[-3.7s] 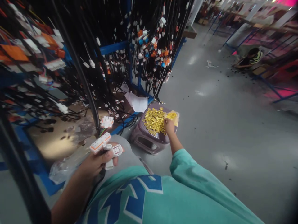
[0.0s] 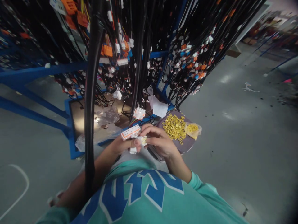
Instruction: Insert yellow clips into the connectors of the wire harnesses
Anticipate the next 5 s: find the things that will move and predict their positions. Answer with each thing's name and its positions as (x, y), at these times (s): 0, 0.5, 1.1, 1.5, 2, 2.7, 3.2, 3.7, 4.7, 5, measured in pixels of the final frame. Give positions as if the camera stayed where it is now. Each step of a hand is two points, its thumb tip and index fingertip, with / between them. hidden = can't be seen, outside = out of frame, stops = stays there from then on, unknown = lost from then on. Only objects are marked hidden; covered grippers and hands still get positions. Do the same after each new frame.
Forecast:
black wire harness with white and orange connectors: (134, 136) (137, 136) (144, 133) (145, 153) (135, 155) (132, 154) (133, 158) (126, 167) (132, 173) (131, 172)
left hand: (140, 142)/(138, 149) (142, 141)/(139, 147) (148, 140)/(150, 129) (140, 153)/(139, 147) (130, 156)/(132, 150) (119, 152)/(122, 150) (129, 166)/(127, 162) (116, 117)/(118, 120) (106, 167)/(130, 177) (128, 178)/(142, 176)
right hand: (143, 141)/(142, 136) (143, 141)/(144, 137) (158, 133)/(152, 118) (151, 121)/(148, 118) unknown

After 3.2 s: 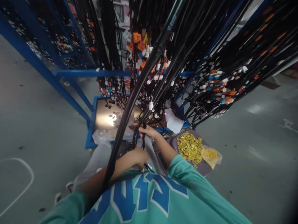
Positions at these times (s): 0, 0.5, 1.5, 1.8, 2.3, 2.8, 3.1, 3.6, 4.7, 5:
black wire harness with white and orange connectors: (144, 163) (138, 167) (143, 173) (142, 173) stops
black wire harness with two white connectors: hidden hidden hidden (145, 132) (166, 147) (164, 157) (166, 160) (165, 151) (158, 148) (163, 152)
left hand: (141, 170)/(141, 165) (145, 120)/(144, 123) (140, 159)/(150, 178) (152, 177)/(160, 182) (164, 155)/(160, 141) (159, 163)/(170, 144) (166, 169)/(173, 149) (166, 157)/(167, 144) (164, 145)/(167, 140) (169, 157)/(167, 146)
right hand: (138, 128)/(135, 128) (133, 156)/(128, 154) unknown

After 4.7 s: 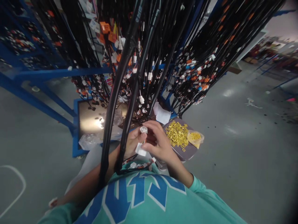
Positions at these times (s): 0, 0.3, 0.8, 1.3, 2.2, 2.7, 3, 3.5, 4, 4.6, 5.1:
black wire harness with two white connectors: (142, 139) (149, 142) (142, 142) (147, 138) (148, 135) (147, 135) (147, 136) (148, 135) (147, 136) (146, 141) (146, 141)
small yellow clip: hidden hidden hidden hidden hidden hidden hidden hidden (174, 123) (159, 131) (155, 133)
left hand: (148, 134)/(152, 130) (155, 145)/(152, 136) (148, 128)/(151, 135) (154, 131)/(152, 134) (155, 131)/(153, 131) (154, 131)/(152, 131) (154, 132)/(152, 132) (155, 131)/(152, 132) (154, 132)/(152, 132) (152, 133)/(152, 134) (152, 134)/(153, 134)
right hand: (143, 145)/(141, 126) (141, 137)/(142, 132) (149, 137)/(145, 132) (160, 130)/(161, 122) (175, 125)/(177, 126) (180, 129)/(180, 128) (178, 128)/(177, 128) (176, 124)/(176, 123) (173, 123)/(172, 121) (161, 132)/(160, 129) (157, 133)/(156, 131)

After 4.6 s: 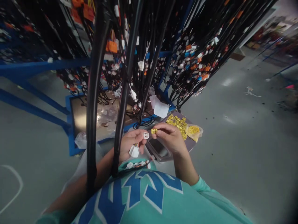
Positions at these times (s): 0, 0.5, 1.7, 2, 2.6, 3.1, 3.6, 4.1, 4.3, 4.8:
black wire harness with two white connectors: (140, 143) (139, 144) (134, 136) (134, 135) (133, 136) (133, 136) (139, 137) (141, 139) stops
small yellow clip: (154, 131) (149, 135) (136, 142) (136, 141) hidden hidden hidden hidden hidden hidden
left hand: (146, 135)/(147, 135) (145, 136)/(147, 135) (133, 124)/(134, 125) (133, 124)/(132, 124) (134, 124)/(133, 125) (135, 125)/(133, 127) (142, 130)/(144, 128) (144, 131)/(147, 128) stops
right hand: (156, 132)/(155, 129) (152, 135)/(151, 132) (136, 143)/(138, 142) (136, 142)/(138, 143) (133, 142)/(141, 138) (132, 141)/(140, 140) (193, 131)/(192, 131) (187, 128)/(190, 129) (190, 129)/(191, 131) (190, 126)/(189, 125)

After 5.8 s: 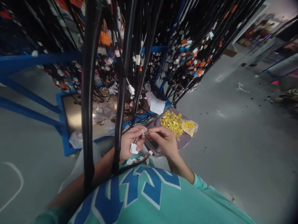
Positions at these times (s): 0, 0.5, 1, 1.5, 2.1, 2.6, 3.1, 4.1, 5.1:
black wire harness with two white connectors: (138, 141) (138, 141) (137, 142) (138, 142) (138, 141) (145, 156) (132, 139) hidden hidden
left hand: (144, 131)/(145, 129) (146, 133)/(145, 130) (147, 133)/(146, 131) (149, 134)/(145, 131) (151, 136)/(144, 136) (153, 167)/(150, 163) (131, 134)/(121, 123) unknown
right hand: (149, 133)/(149, 132) (145, 134)/(144, 135) (146, 134)/(145, 136) (145, 134)/(148, 134) (145, 136)/(147, 133) (133, 115)/(133, 112) (143, 118)/(142, 119) unknown

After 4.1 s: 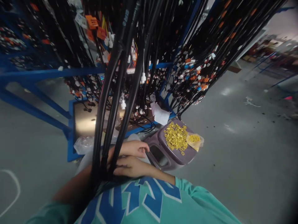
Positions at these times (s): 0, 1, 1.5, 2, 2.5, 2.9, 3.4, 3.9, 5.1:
black wire harness with small blue connector: hidden hidden (144, 112) (145, 130) (147, 132) (144, 135) stops

